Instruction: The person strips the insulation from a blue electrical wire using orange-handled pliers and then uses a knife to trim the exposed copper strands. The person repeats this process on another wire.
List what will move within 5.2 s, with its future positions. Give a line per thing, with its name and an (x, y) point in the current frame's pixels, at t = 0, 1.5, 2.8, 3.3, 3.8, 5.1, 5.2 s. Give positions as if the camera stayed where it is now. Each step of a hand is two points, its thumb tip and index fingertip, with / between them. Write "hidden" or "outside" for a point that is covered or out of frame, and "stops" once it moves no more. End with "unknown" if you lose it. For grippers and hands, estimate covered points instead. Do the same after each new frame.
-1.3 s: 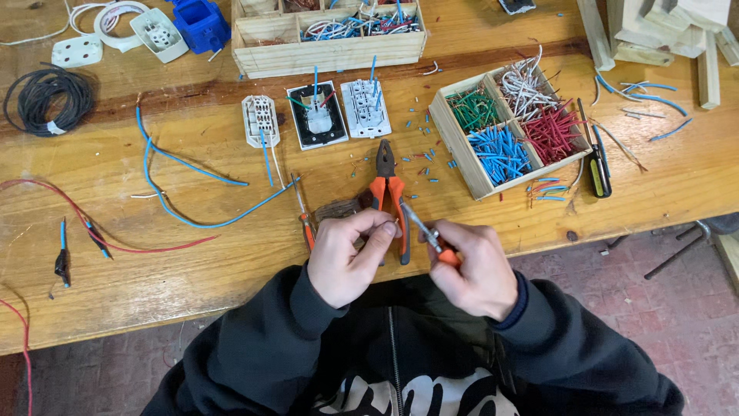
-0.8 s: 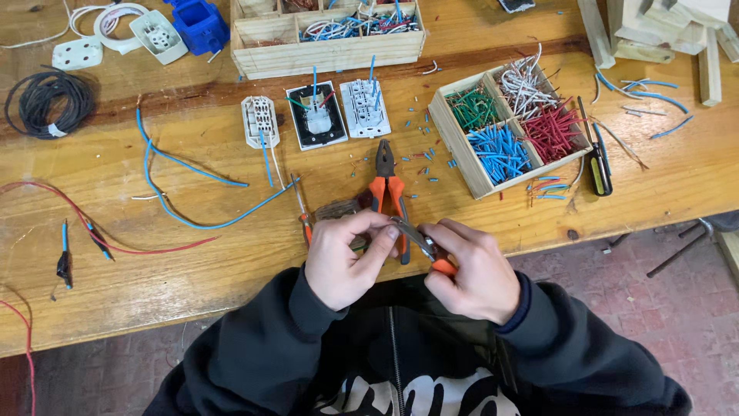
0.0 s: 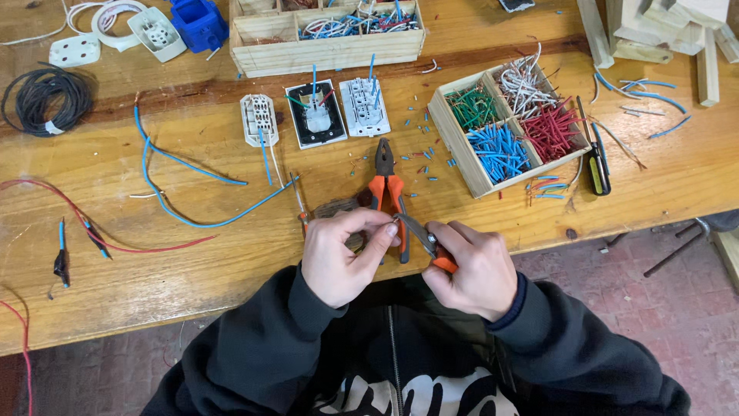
orange-handled cutting shears: (434, 247) (429, 249) (513, 201) (524, 203) (467, 197) (419, 197) (419, 197)
orange and grey combination pliers: (386, 186) (386, 186) (386, 186) (386, 186) (386, 186) (438, 244) (434, 251)
short green wire: hidden hidden (426, 264) (414, 272) hidden (305, 258) (310, 264)
left hand: (396, 227)/(397, 232) (393, 229)/(397, 233) (432, 267)/(445, 273) (415, 250)/(422, 264) (415, 253)/(420, 262) (334, 241)/(337, 233) (341, 251)/(345, 241)
right hand: (440, 262)/(427, 235) (434, 264)/(422, 248) (506, 211)/(486, 181) (529, 206)/(510, 178) (469, 211)/(453, 181) (425, 248)/(421, 229) (448, 260)/(412, 225)

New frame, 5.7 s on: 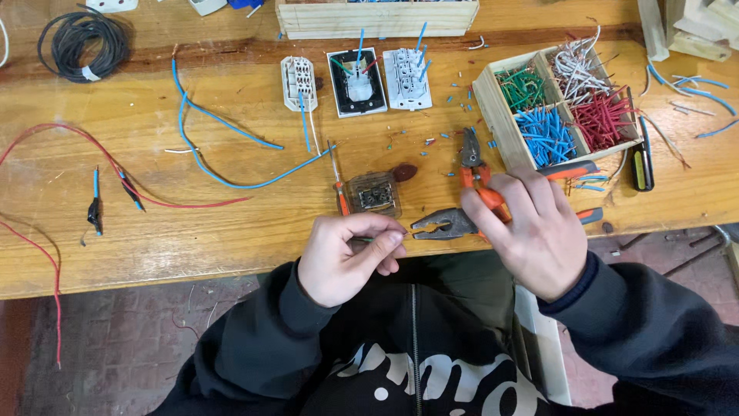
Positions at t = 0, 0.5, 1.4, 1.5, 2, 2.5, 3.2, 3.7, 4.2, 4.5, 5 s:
short green wire: (367, 239) (367, 241) (376, 240) (375, 241) (389, 236) (404, 231) hidden hidden hidden (397, 231) (402, 224)
left hand: (398, 236)/(404, 237) (397, 234)/(405, 238) (401, 241)/(405, 238) (403, 242)/(405, 240) (395, 237)/(399, 269) (399, 230)/(406, 228) (389, 221)/(388, 228) (398, 225)/(397, 226) (396, 229)/(394, 232) (394, 228)/(391, 232) (410, 236)/(405, 214)
right hand: (488, 201)/(469, 194) (482, 204)/(471, 202) (495, 203)/(479, 206) (496, 203)/(477, 204) (497, 199)/(481, 207) (504, 219)/(475, 201) (496, 199)/(472, 196) (501, 217)/(474, 200) (499, 225)/(465, 206) (500, 219)/(466, 209) (495, 214)/(468, 202)

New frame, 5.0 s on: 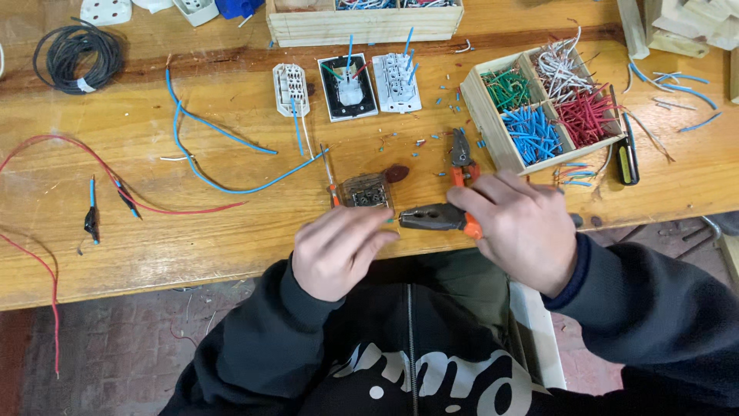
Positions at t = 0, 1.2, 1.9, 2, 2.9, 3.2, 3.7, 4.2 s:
orange and grey combination pliers: (469, 218) (469, 234) (476, 211) (468, 232) (462, 229) (477, 182) (414, 189) (411, 179)
short green wire: (393, 220) (392, 229) hidden hidden (388, 229) (382, 220) (373, 207) (383, 220)
left hand: (400, 231)/(395, 210) (388, 225)/(392, 225) (376, 219)/(386, 238) (381, 220)/(388, 228) (383, 225)/(391, 228) (383, 228)/(391, 246) (369, 211)/(374, 213) (379, 218)/(386, 220)
right hand: (483, 209)/(456, 198) (456, 248)/(452, 226) (475, 196)/(454, 185) (458, 240)/(442, 213) (456, 246)/(451, 235) (473, 167)/(457, 166) (404, 209)/(424, 178) (394, 225)/(384, 219)

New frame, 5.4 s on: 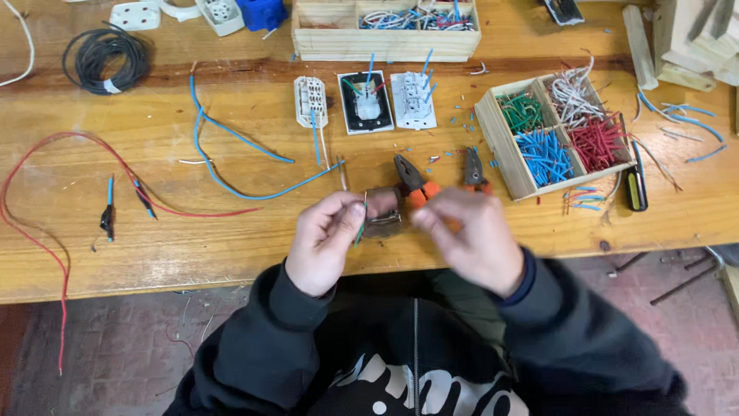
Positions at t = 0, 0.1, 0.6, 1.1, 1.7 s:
short green wire: (361, 225) (365, 224) (369, 223) (373, 221) (369, 209)
small orange screwdriver: (344, 185) (344, 185) (344, 185) (344, 185) (321, 174)
small clear plastic box: (383, 210) (383, 210) (383, 210) (383, 210) (377, 188)
left hand: (367, 203)/(382, 211) (362, 202)/(378, 205) (365, 209)/(376, 216) (348, 228)/(340, 208) (339, 231)/(331, 191)
right hand: (417, 210)/(420, 222) (388, 235)/(390, 238) (374, 228)/(367, 230) (376, 240)/(381, 233) (374, 224)/(374, 225)

